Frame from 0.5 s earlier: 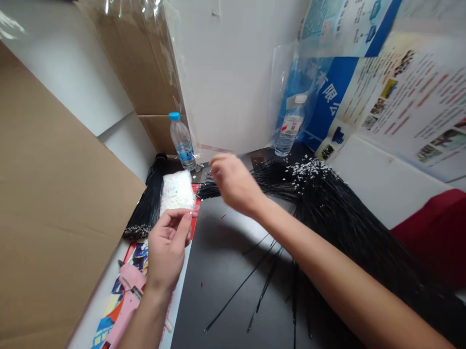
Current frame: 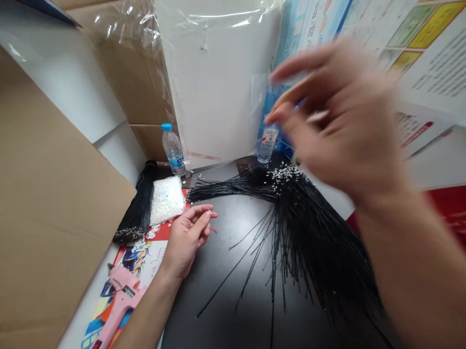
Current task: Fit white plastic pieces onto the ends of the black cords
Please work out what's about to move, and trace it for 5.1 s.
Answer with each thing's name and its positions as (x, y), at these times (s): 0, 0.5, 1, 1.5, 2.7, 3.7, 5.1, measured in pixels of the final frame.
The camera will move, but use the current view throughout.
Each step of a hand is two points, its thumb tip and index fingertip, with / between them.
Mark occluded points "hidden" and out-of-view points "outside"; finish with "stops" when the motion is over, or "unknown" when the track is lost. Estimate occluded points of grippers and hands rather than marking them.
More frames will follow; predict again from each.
thin black cord: (209, 195) (220, 219) (220, 224) (222, 226) hidden hidden (222, 229)
small white plastic piece: (201, 215) (213, 221) (217, 225) (219, 225) hidden hidden (220, 227)
left hand: (217, 211)/(213, 208) (219, 221)/(213, 220) (221, 225)/(213, 225) (224, 227)/(220, 225) (224, 227)/(221, 227) (222, 231)/(226, 234) (223, 225)/(221, 226)
right hand: (283, 116)/(272, 90) (223, 221)/(220, 224) (223, 227)/(220, 230) (224, 228)/(220, 230) (220, 228)/(222, 233) (224, 233)/(226, 238) (226, 230)/(223, 235)

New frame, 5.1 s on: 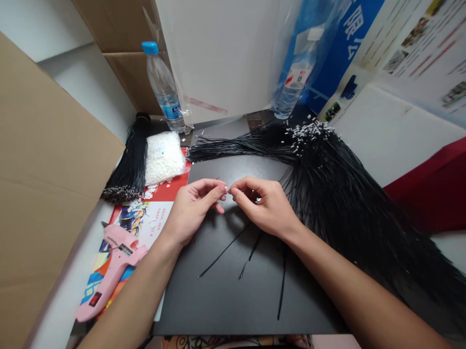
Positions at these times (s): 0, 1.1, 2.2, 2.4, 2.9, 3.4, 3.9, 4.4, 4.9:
left hand: (230, 186)/(227, 188) (232, 189)/(231, 189) (231, 191)/(228, 195) (229, 190)/(226, 194) (229, 188)/(230, 188) (230, 188)/(227, 190) (232, 188)/(229, 190) (234, 191)/(230, 193) (233, 194)/(228, 198)

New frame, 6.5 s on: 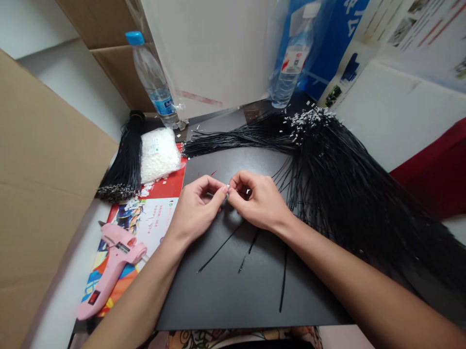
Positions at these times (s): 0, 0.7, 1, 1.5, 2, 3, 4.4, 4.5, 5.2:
thin black cord: (230, 187) (231, 181) (294, 133) hidden hidden hidden hidden hidden hidden
small white plastic piece: (227, 187) (228, 181) (285, 131) hidden hidden hidden hidden hidden hidden
left hand: (230, 189)/(226, 194) (226, 185)/(224, 185) (194, 180)/(198, 184) (133, 211)/(146, 207) (142, 210)/(152, 214) (146, 203)/(155, 199) (211, 174)/(209, 174) stops
right hand: (229, 192)/(231, 197) (232, 181)/(231, 184) (289, 134)/(287, 136) (306, 113)/(319, 110) (184, 143)/(180, 146) unknown

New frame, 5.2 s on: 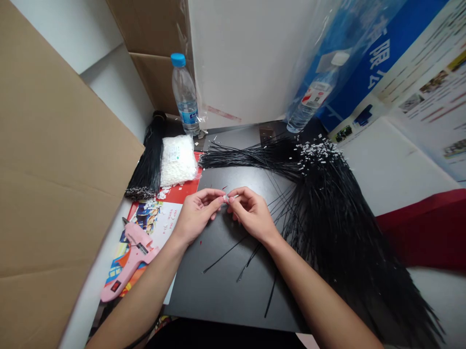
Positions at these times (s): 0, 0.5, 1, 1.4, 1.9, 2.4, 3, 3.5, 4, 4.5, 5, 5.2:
right hand: (226, 198)/(228, 200) (226, 199)/(229, 203) (226, 203)/(231, 205) (228, 207)/(233, 208) (231, 208)/(232, 210) (231, 207)/(232, 209) (231, 207)/(232, 209) (228, 205)/(228, 208) (229, 205)/(229, 206) stops

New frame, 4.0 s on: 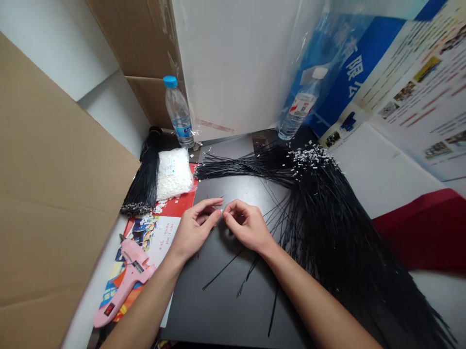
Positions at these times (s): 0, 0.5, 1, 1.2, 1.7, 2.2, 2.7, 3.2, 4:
left hand: (222, 212)/(223, 204) (221, 212)/(220, 215) stops

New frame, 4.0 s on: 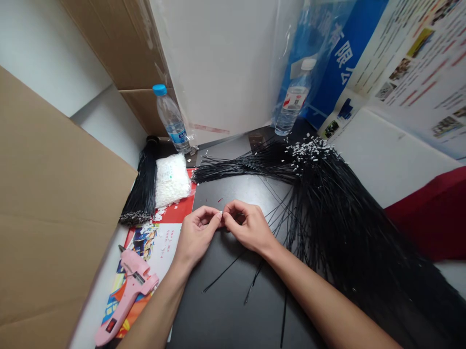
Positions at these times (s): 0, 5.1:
thin black cord: (224, 214) (192, 120)
right hand: (225, 215)/(224, 220) (211, 125)/(200, 122)

